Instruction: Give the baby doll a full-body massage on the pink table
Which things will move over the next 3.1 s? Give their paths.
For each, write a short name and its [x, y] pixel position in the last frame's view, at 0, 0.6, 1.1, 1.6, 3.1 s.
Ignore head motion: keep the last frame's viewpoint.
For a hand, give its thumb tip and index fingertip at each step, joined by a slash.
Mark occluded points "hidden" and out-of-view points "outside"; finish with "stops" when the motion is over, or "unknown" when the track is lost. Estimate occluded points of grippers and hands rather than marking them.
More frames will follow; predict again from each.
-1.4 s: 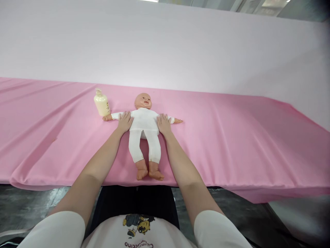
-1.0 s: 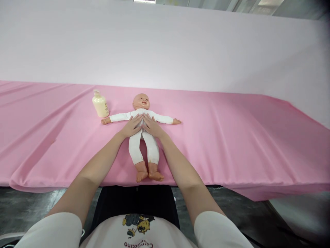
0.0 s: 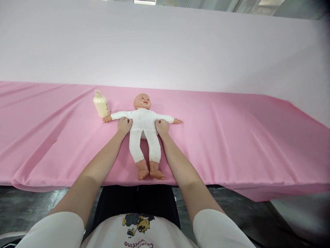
left hand: [131, 119]/[131, 124] [132, 119]/[123, 113] [122, 113]/[118, 111] [128, 115]/[125, 106] [127, 116]/[118, 110]
right hand: [157, 120]/[156, 124] [155, 117]/[164, 108] unknown

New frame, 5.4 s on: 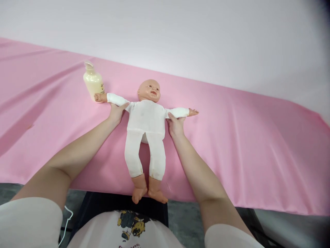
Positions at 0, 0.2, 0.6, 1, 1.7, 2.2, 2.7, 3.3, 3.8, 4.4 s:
left hand: [128, 103]/[119, 98] [128, 104]/[118, 99] [129, 109]/[122, 97] [135, 110]/[141, 102] [129, 102]/[119, 94] [123, 97]/[113, 88] [135, 108]/[141, 104] [125, 101]/[114, 86] [121, 98]/[107, 86] [132, 109]/[140, 100]

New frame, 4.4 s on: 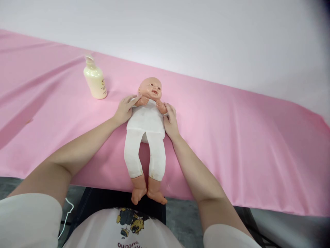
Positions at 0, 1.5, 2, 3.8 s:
left hand: [133, 106]/[141, 97] [128, 97]/[118, 84] [135, 108]/[139, 97] [131, 100]/[123, 90]

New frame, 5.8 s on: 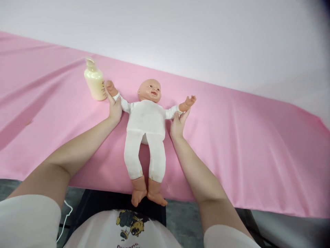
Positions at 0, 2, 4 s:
left hand: [121, 94]/[107, 84] [134, 105]/[134, 91] [133, 105]/[130, 89]
right hand: [176, 110]/[188, 101] [171, 112]/[177, 100] unknown

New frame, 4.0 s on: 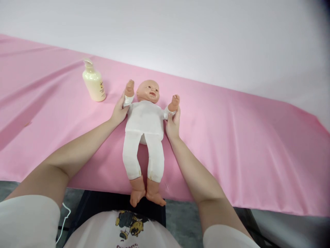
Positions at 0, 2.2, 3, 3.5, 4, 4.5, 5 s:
left hand: [131, 105]/[129, 90] [130, 104]/[131, 92] [131, 105]/[129, 91] [131, 105]/[117, 90] [130, 107]/[133, 96] [131, 108]/[138, 100] [126, 102]/[119, 93]

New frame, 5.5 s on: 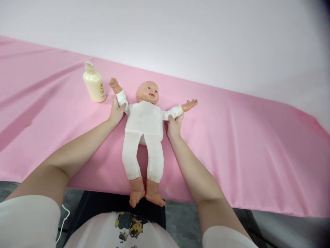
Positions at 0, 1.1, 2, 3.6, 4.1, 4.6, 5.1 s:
left hand: [126, 102]/[122, 94] [128, 111]/[137, 103] [130, 105]/[129, 99] [129, 108]/[130, 101] [128, 109]/[127, 96] [127, 109]/[130, 99] unknown
right hand: [169, 114]/[176, 109] [165, 117]/[164, 108] [167, 113]/[170, 110] [162, 115]/[164, 107] [168, 113]/[172, 105] [166, 115]/[166, 108] [167, 118]/[171, 116]

